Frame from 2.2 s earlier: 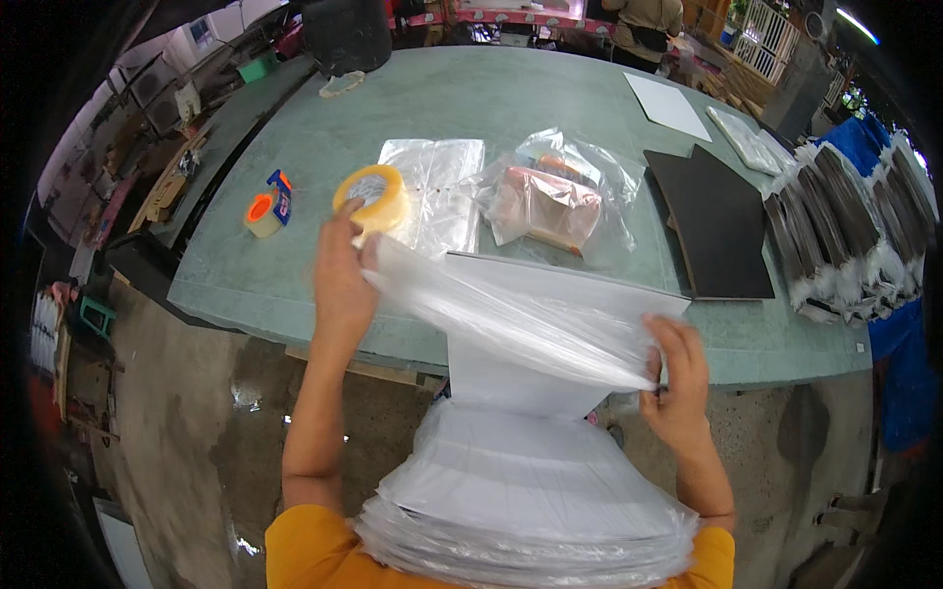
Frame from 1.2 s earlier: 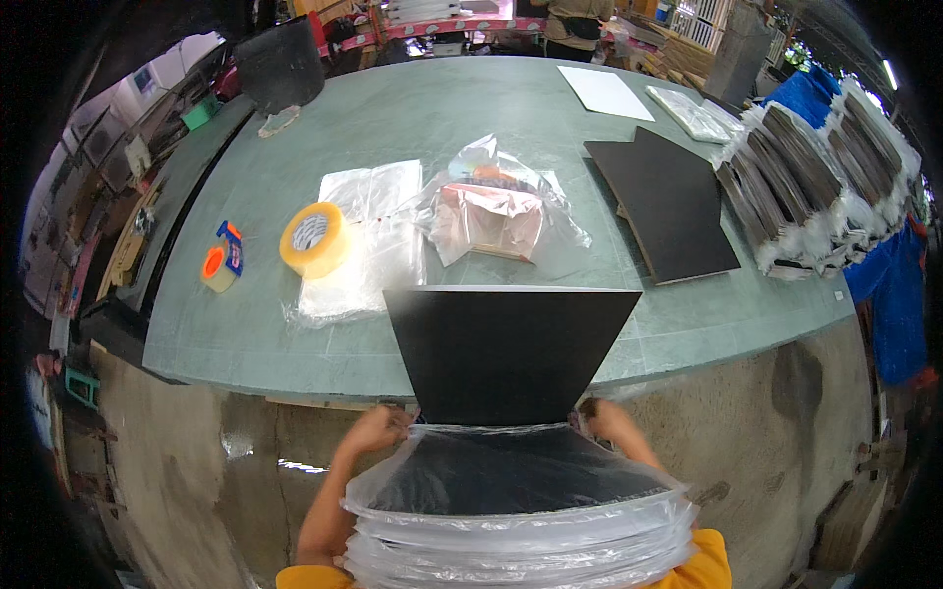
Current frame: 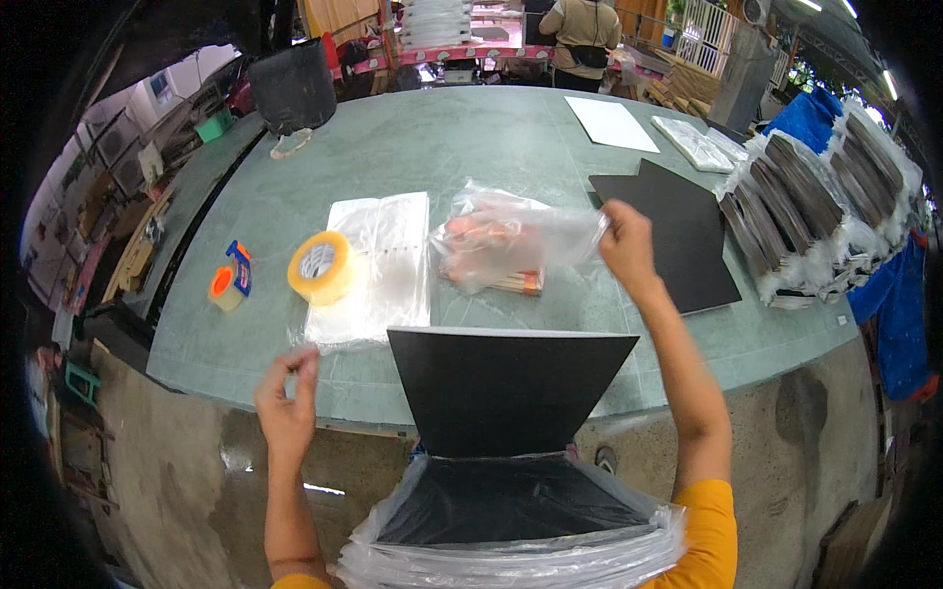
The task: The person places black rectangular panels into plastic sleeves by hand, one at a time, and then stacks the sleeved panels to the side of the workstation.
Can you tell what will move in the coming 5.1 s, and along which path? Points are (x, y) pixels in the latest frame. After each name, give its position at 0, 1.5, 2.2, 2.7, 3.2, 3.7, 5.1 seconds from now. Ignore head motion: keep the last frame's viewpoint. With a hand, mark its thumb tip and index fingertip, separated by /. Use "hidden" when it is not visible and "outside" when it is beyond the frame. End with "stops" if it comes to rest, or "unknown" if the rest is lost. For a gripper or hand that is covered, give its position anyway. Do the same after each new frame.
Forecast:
black and white panel: (505, 389) (505, 389) (505, 389) (505, 389) (505, 389) (505, 389) (492, 509)
clear plastic sleeve: (519, 236) (520, 426) (448, 388) (526, 445) (541, 440) (444, 402) (495, 520)
left hand: (324, 374)/(317, 357) (335, 441)/(336, 447) (346, 367)/(333, 358) (496, 412)/(513, 416) (448, 500)/(433, 483) (334, 362)/(321, 340) (444, 549)/(469, 543)
right hand: (604, 234)/(602, 225) (648, 376)/(635, 379) (559, 392)/(561, 430) (556, 460)/(537, 466) (593, 456)/(583, 438) (637, 415)/(626, 389) (600, 531)/(552, 523)

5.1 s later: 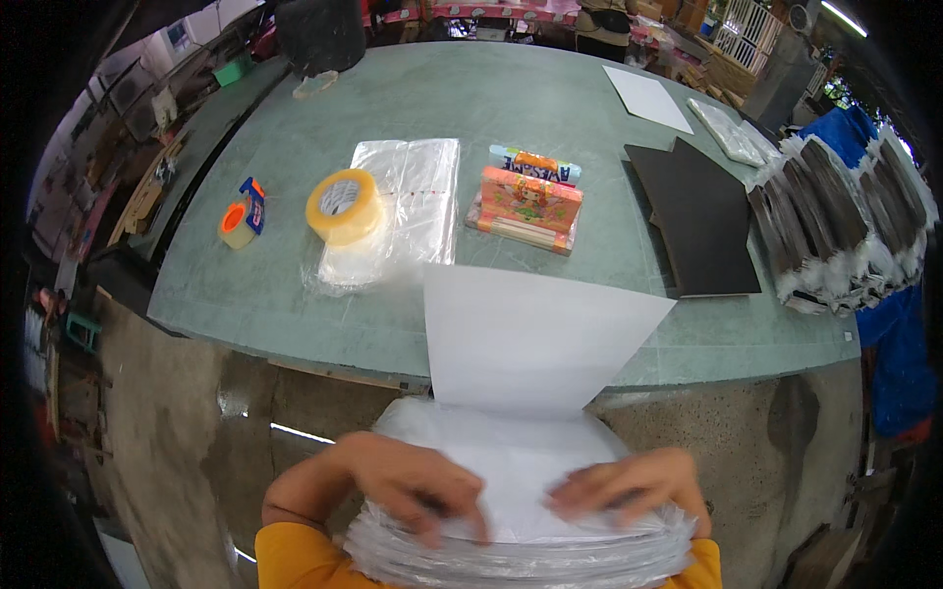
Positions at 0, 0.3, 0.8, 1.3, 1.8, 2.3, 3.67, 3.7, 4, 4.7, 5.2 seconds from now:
stack of sleeved panels: (523, 530) (523, 530) (523, 530) (523, 530) (523, 530) (523, 530) (523, 530) (523, 530) (523, 530) (529, 492) (795, 256)
black and white panel: (516, 471) (525, 490) (525, 490) (525, 490) (525, 490) (525, 490) (525, 490) (525, 490) (525, 490) hidden hidden
black and white panel: (530, 336) (530, 336) (530, 336) (530, 336) (530, 336) (530, 336) (530, 336) (530, 336) (525, 397) hidden hidden
clear plastic sleeve: (516, 483) (524, 501) (524, 501) (524, 501) (524, 501) (524, 501) (524, 501) (524, 501) (524, 501) hidden hidden
clear plastic sleeve: (401, 415) (401, 415) (495, 384) (538, 399) (507, 332) (516, 403) (545, 316) (548, 326) (529, 388) hidden hidden
left hand: (455, 511)/(479, 505) (512, 417)/(515, 409) (497, 355)/(487, 340) (496, 370)/(486, 355) (441, 320)/(437, 315) (506, 335)/(511, 373) (399, 306)/(421, 282) (393, 317)/(418, 290) (416, 407)/(424, 401) (435, 462)/(425, 400) (483, 135)/(464, 144)
right hand: (614, 505)/(565, 491) (519, 444)/(520, 426) (556, 453)/(543, 426) (576, 375)/(574, 381) (580, 391)/(578, 399) (557, 462)/(542, 460) (680, 358)/(679, 330) (682, 364)/(682, 340) (612, 413)/(604, 407) (604, 477)/(603, 439) (783, 279)/(780, 261)

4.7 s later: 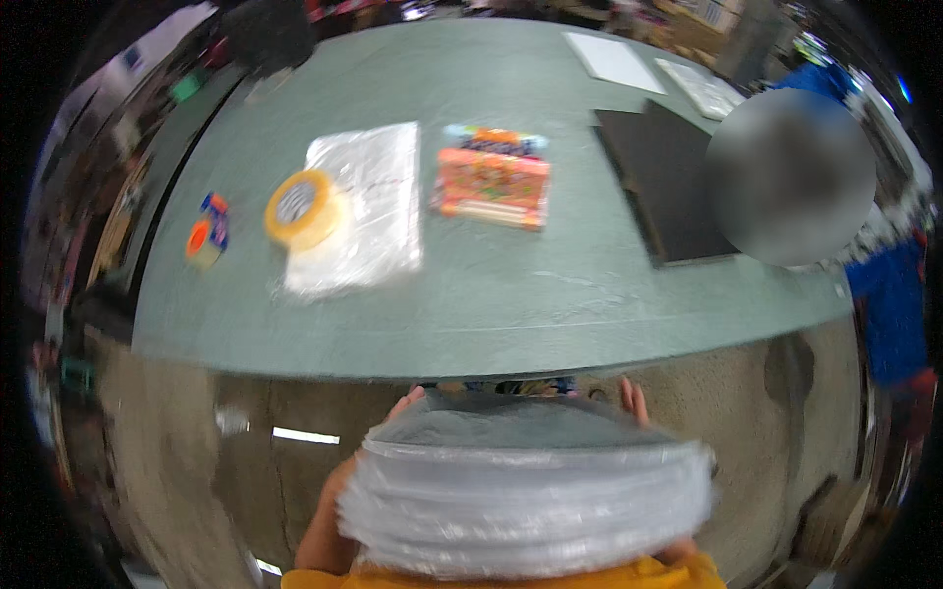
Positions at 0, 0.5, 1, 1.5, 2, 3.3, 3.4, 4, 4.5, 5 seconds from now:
yellowish packing tape roll: (302, 209) (302, 209) (302, 209) (302, 209) (302, 209) (302, 209) (302, 209) (302, 209) (272, 220) (219, 281)
stack of bare black panels: (666, 183) (666, 183) (666, 183) (666, 183) (666, 183) (666, 169) (664, 173) (651, 227) (656, 219) (656, 219)
stack of sleeved panels: (523, 486) (803, 235) (613, 167) (739, 161) (880, 143) (827, 144) stops
left hand: (425, 464)/(405, 403) (409, 120)/(397, 132) (496, 232)/(472, 204) (659, 204)/(626, 163) (857, 107)/(850, 105) (629, 168)/(598, 155) (629, 175)/(602, 164) (618, 288)/(597, 285) (308, 239)/(282, 222) (285, 282)/(279, 264)
right hand: (601, 457)/(595, 417) (773, 245)/(766, 223) (632, 289)/(652, 262) (755, 259)/(742, 273) (909, 334)/(895, 317) (713, 217)/(718, 224) (710, 217)/(716, 219) (721, 281)/(731, 269) (395, 263)/(385, 254) (370, 245)/(371, 241)

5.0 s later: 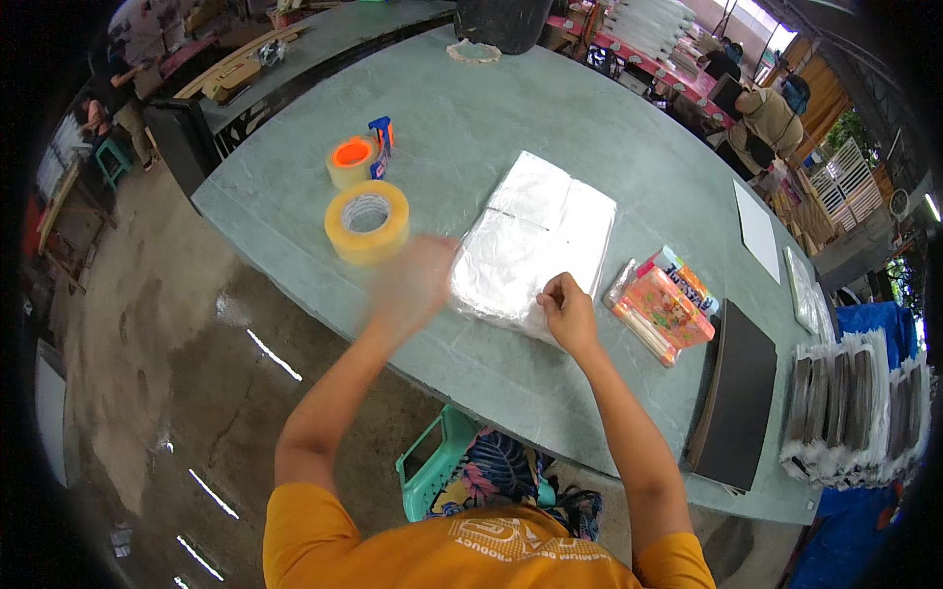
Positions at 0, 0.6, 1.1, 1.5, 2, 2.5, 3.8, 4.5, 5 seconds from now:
yellowish packing tape roll: (367, 221) (367, 221) (367, 221) (367, 221) (367, 221) (367, 221) (477, 175) (521, 203) (521, 203)
pack of plastic sleeves with red marks: (533, 244) (533, 244) (533, 244) (537, 230) (535, 221) (533, 224) (593, 249) stops
pack of plastic sleeves with label: hidden hidden hidden (530, 309) (523, 298) (567, 295) (594, 376) (575, 376) (586, 359)
left hand: (446, 275)/(452, 254) (476, 285)/(485, 283) (508, 302)/(510, 299) (462, 218)/(468, 220) (486, 296)/(481, 281) (509, 306)/(510, 296) (474, 222)/(472, 191) (513, 324)/(513, 311) (489, 317)/(493, 302)
right hand: (546, 296)/(548, 293) (512, 323)/(524, 312) (532, 336)/(548, 328) (573, 346)/(586, 341) (538, 319)/(554, 294) (523, 328)/(532, 315) (697, 429)/(703, 421) (652, 378)/(664, 378) (669, 404)/(665, 393)

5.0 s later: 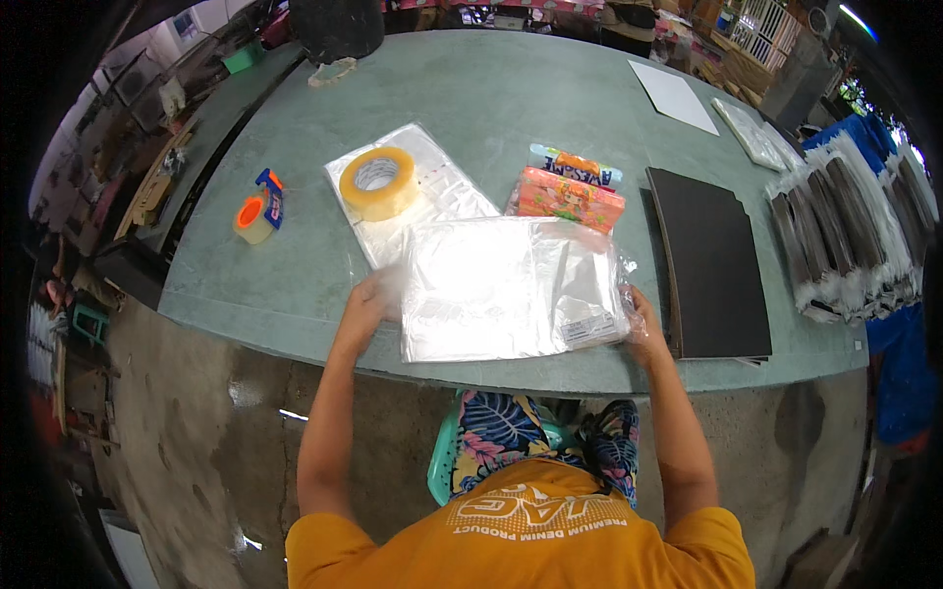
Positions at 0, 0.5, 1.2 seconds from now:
pack of plastic sleeves with label: (510, 289) (473, 286) (502, 284)
left hand: (400, 289)/(402, 276) (350, 254)/(346, 266) (274, 275)/(277, 278)
right hand: (627, 297)/(619, 289) (623, 276)/(624, 277) (597, 268)/(600, 271)

